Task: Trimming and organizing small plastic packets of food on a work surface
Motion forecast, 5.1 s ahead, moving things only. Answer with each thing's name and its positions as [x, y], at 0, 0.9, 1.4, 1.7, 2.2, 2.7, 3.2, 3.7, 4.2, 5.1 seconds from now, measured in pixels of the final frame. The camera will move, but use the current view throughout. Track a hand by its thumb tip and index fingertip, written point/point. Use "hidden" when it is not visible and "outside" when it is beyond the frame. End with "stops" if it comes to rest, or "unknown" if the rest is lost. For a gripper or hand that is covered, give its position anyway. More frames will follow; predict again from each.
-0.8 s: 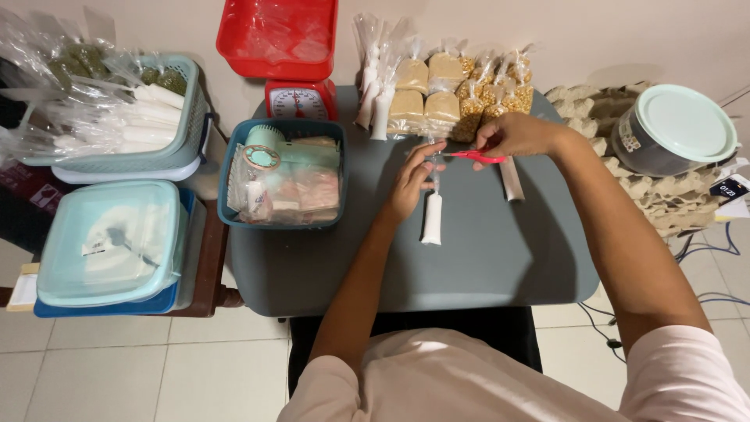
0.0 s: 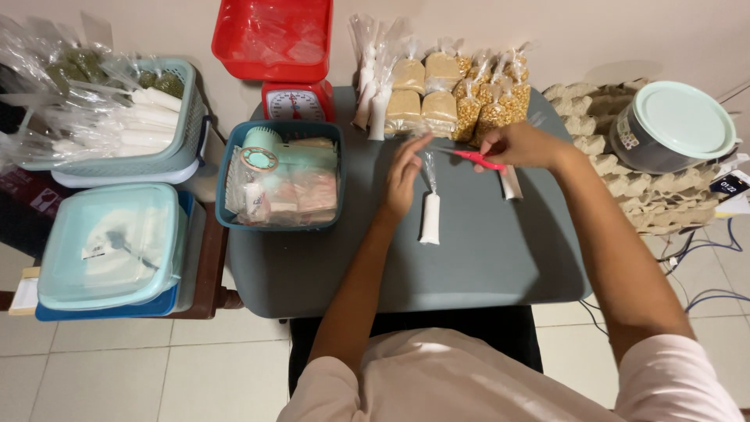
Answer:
red-handled scissors: [472, 157] [459, 151] [450, 155] [451, 154] [454, 163] stops
slim clear packet of white powder: [430, 215] [430, 215] [430, 215] [430, 215] [441, 182] [428, 169] stops
left hand: [417, 158]/[431, 137] [409, 87]/[406, 70] [326, 3]/outside [450, 170]/[417, 162] [450, 176]/[440, 161] [434, 157]/[437, 145] [428, 156]/[430, 157] [418, 150]/[432, 158] [422, 152]/[427, 140] [407, 147]/[415, 138]
right hand: [483, 164]/[477, 162] [463, 164]/[472, 154] [460, 166]/[464, 160] [462, 164]/[464, 161] [465, 157]/[468, 153] [421, 190]/[422, 184] [422, 192]/[424, 194] [421, 191]/[425, 199] [422, 192]/[422, 185] [423, 191]/[420, 184]

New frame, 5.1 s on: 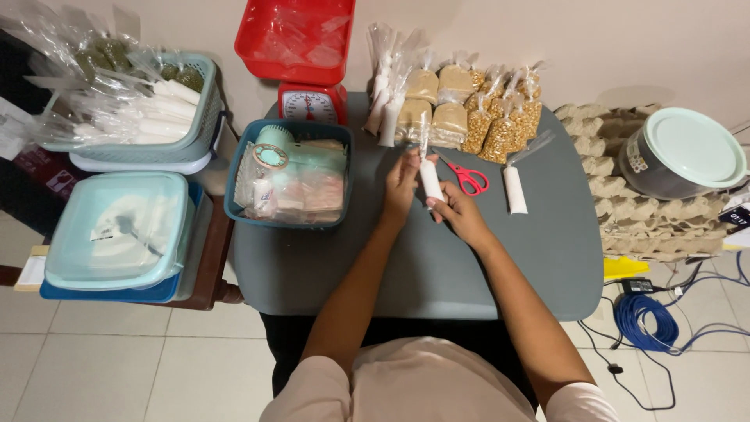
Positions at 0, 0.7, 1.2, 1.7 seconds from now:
slim clear packet of white powder: [430, 179] [425, 177] [165, 74] [147, 67]
left hand: [416, 157]/[424, 149] [429, 184]/[422, 162] [175, 72]/[143, 57] [153, 61]/[127, 56]

